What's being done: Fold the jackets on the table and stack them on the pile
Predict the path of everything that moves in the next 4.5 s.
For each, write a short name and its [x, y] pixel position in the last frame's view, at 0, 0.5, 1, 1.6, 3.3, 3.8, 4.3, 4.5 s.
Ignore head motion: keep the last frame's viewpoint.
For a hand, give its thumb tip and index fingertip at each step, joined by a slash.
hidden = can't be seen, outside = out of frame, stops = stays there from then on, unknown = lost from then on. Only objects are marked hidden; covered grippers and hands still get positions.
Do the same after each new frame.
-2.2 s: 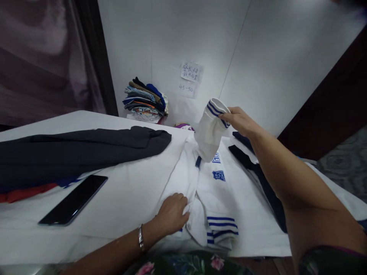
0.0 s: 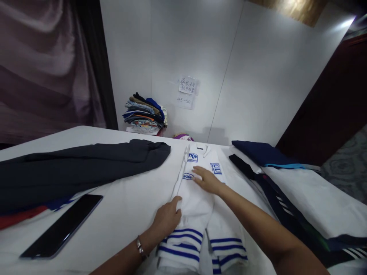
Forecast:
white jacket with blue stripes: [202, 199] [202, 199] [202, 199] [202, 199] [173, 196] [184, 201] [191, 207] [188, 210]
left hand: [177, 211]/[180, 200] [177, 217]/[181, 211] [177, 216]/[181, 210] [176, 202]/[169, 193] unknown
right hand: [192, 179]/[190, 171] [181, 163]/[184, 156] [183, 165]/[186, 158] [225, 174]/[228, 172] [229, 168]/[230, 168] [247, 183]/[249, 185] [248, 188]/[250, 186] [243, 184]/[247, 176]

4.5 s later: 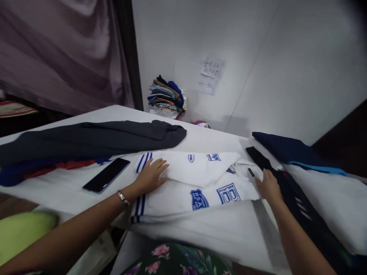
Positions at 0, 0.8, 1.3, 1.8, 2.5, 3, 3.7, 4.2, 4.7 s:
white jacket with blue stripes: [192, 183] [192, 183] [195, 181] [196, 184] [199, 180] stops
left hand: [165, 178]/[169, 167] [155, 178]/[160, 166] [152, 175]/[159, 163] [146, 177]/[153, 175] [167, 173]/[169, 166] [165, 180]/[167, 177] [176, 167]/[176, 158] [171, 171]/[176, 171] [174, 172]/[176, 166]
right hand: [255, 177]/[262, 169] [209, 181]/[201, 174] [208, 164]/[202, 158] [208, 181]/[201, 171] [222, 156]/[227, 152] [223, 156]/[229, 154] [221, 156]/[230, 155] [215, 154]/[222, 151] [204, 164]/[209, 157]

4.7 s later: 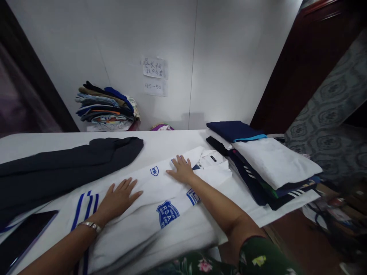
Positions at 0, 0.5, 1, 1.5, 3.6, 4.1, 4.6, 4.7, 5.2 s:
white jacket with blue stripes: [161, 193] [161, 193] [165, 198] [161, 200] [170, 178] [185, 178] [194, 178] stops
left hand: [135, 194]/[138, 185] [101, 194]/[96, 188] [81, 222]/[58, 227] [90, 217]/[87, 214] unknown
right hand: [167, 172]/[173, 162] [169, 183]/[172, 172] [170, 184]/[173, 173] [171, 184]/[173, 173] [175, 149]/[156, 155] unknown

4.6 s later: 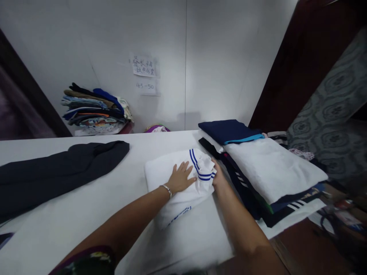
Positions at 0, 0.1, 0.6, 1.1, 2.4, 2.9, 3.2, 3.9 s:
white jacket with blue stripes: [179, 187] [179, 185] [180, 184] [180, 184] [181, 181] [168, 191] [165, 191] [165, 195]
left hand: [196, 176]/[193, 165] [197, 178]/[193, 166] [189, 180]/[185, 169] [173, 169]/[168, 161] [159, 164]/[155, 165] [140, 175]/[138, 175] [129, 180]/[129, 178] [130, 181]/[130, 180]
right hand: [211, 157]/[202, 160] [214, 156]/[205, 160] [191, 169]/[193, 158] [194, 169]/[197, 161] [161, 250]/[160, 221] [158, 236]/[147, 234] [159, 237]/[143, 233] [159, 243]/[145, 238]

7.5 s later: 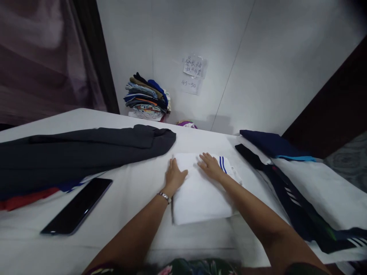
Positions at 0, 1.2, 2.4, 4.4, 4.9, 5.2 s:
white jacket with blue stripes: [202, 188] [205, 184] [205, 184] [199, 185] [260, 171] [338, 171]
left hand: [185, 170]/[175, 159] [204, 197]/[195, 180] [199, 196]/[196, 182] unknown
right hand: [199, 164]/[199, 156] [170, 157]/[176, 159] [215, 157]/[215, 152] [238, 184]/[240, 166] [321, 167]/[325, 139] outside

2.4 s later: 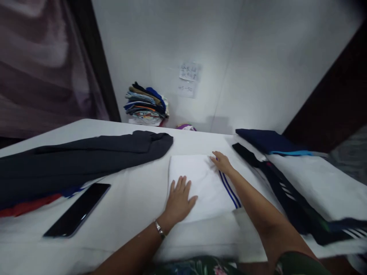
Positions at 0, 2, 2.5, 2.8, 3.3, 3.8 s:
white jacket with blue stripes: [202, 186] [194, 187] [248, 168] [329, 164] [322, 174] [322, 174]
right hand: [211, 158]/[211, 153] [232, 183]/[235, 165] [306, 161]/[310, 133] outside [311, 164]/[308, 160] unknown

